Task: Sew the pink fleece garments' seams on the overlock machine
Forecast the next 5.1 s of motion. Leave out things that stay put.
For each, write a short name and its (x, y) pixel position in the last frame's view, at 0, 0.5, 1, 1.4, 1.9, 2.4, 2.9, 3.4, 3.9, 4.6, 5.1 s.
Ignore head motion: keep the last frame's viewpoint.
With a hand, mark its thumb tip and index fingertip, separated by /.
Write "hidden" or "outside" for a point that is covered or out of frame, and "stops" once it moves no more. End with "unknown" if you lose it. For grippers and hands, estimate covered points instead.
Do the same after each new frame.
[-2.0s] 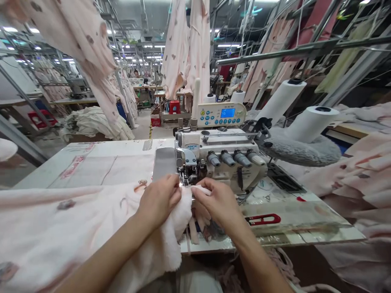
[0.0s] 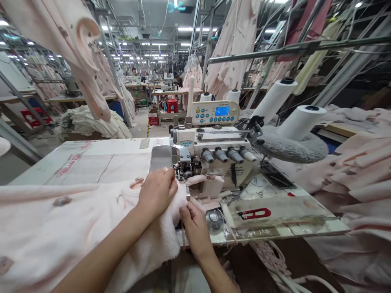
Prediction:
pink fleece garment: (89, 224) (95, 223) (100, 208) (103, 206) (100, 214) (88, 238) (86, 238) (86, 236) (87, 230) (87, 219) (82, 211)
left hand: (172, 179)/(172, 183) (173, 182)/(172, 186) (175, 179)/(173, 183) (174, 177)/(173, 181) (172, 177)/(174, 178) (176, 243)/(187, 234) (175, 242)/(184, 237) (184, 241)/(185, 214) (165, 226)/(183, 204) (157, 204)/(176, 187) (161, 184)/(172, 171)
right hand: (182, 204)/(180, 215) (191, 200)/(190, 209) (190, 200)/(183, 186) (193, 199)/(183, 185) (188, 203)/(190, 190) (188, 244)/(193, 212) (191, 247)/(191, 221) (199, 235)/(187, 232) (200, 225)/(189, 220) (195, 201)/(188, 199) (195, 204)/(189, 202)

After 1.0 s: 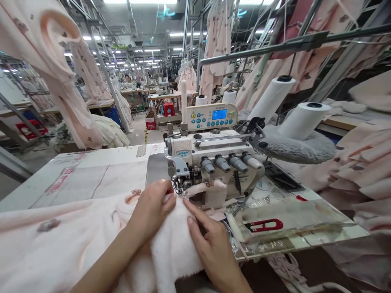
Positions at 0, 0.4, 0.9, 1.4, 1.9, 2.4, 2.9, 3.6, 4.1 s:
pink fleece garment: (86, 240) (89, 238) (85, 249) (68, 285) (65, 286) (63, 285) (67, 274) (69, 258) (66, 243)
left hand: (173, 194)/(171, 199) (172, 192)/(171, 196) (170, 193)/(172, 193) (177, 275)/(190, 263) (177, 276)/(187, 269) (187, 274)/(186, 239) (165, 253)/(183, 224) (154, 226)/(174, 203) (159, 199)/(170, 183)
right hand: (192, 219)/(182, 201) (194, 217)/(182, 200) (190, 222)/(191, 205) (192, 277)/(196, 233) (196, 280)/(193, 245) (204, 266)/(190, 264) (204, 252)/(191, 246) (197, 220)/(189, 218) (197, 224)/(190, 222)

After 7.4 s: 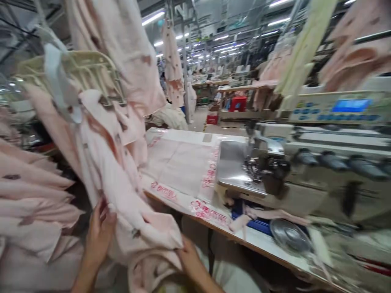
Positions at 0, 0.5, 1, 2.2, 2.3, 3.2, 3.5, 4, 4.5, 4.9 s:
pink fleece garment: (125, 199) (147, 198) (174, 186) (186, 172) (187, 173) (186, 172) (183, 173) (191, 171) (192, 172) (187, 178)
left hand: (112, 208)/(104, 199) (184, 174)/(194, 154) (182, 125)/(185, 123) (247, 172)/(248, 177) (247, 172)/(248, 177) (247, 168)/(247, 171) (248, 170)/(246, 172) (252, 167)/(245, 172) (246, 178)/(249, 169) (247, 210)/(255, 216)
right hand: (170, 242)/(164, 238) (211, 225)/(202, 197) (270, 222)/(259, 217) (271, 177)/(266, 182) (271, 177)/(266, 182) (283, 182)/(277, 179) (256, 199)/(252, 201) (272, 197)/(264, 186) (273, 205)/(270, 191) (265, 218)/(255, 221)

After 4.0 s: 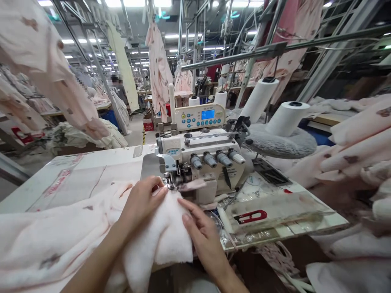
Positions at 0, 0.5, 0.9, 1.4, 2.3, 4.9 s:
pink fleece garment: (86, 236) (82, 242) (72, 259) (64, 263) (73, 242) outside
left hand: (166, 187)/(162, 194) (160, 205)/(161, 192) (163, 249)/(172, 252) (165, 263)/(175, 256) (160, 175)/(158, 174) outside
right hand: (184, 214)/(179, 200) (185, 224)/(186, 203) (182, 243)/(179, 248) (188, 254)/(182, 241) (187, 225)/(181, 225) outside

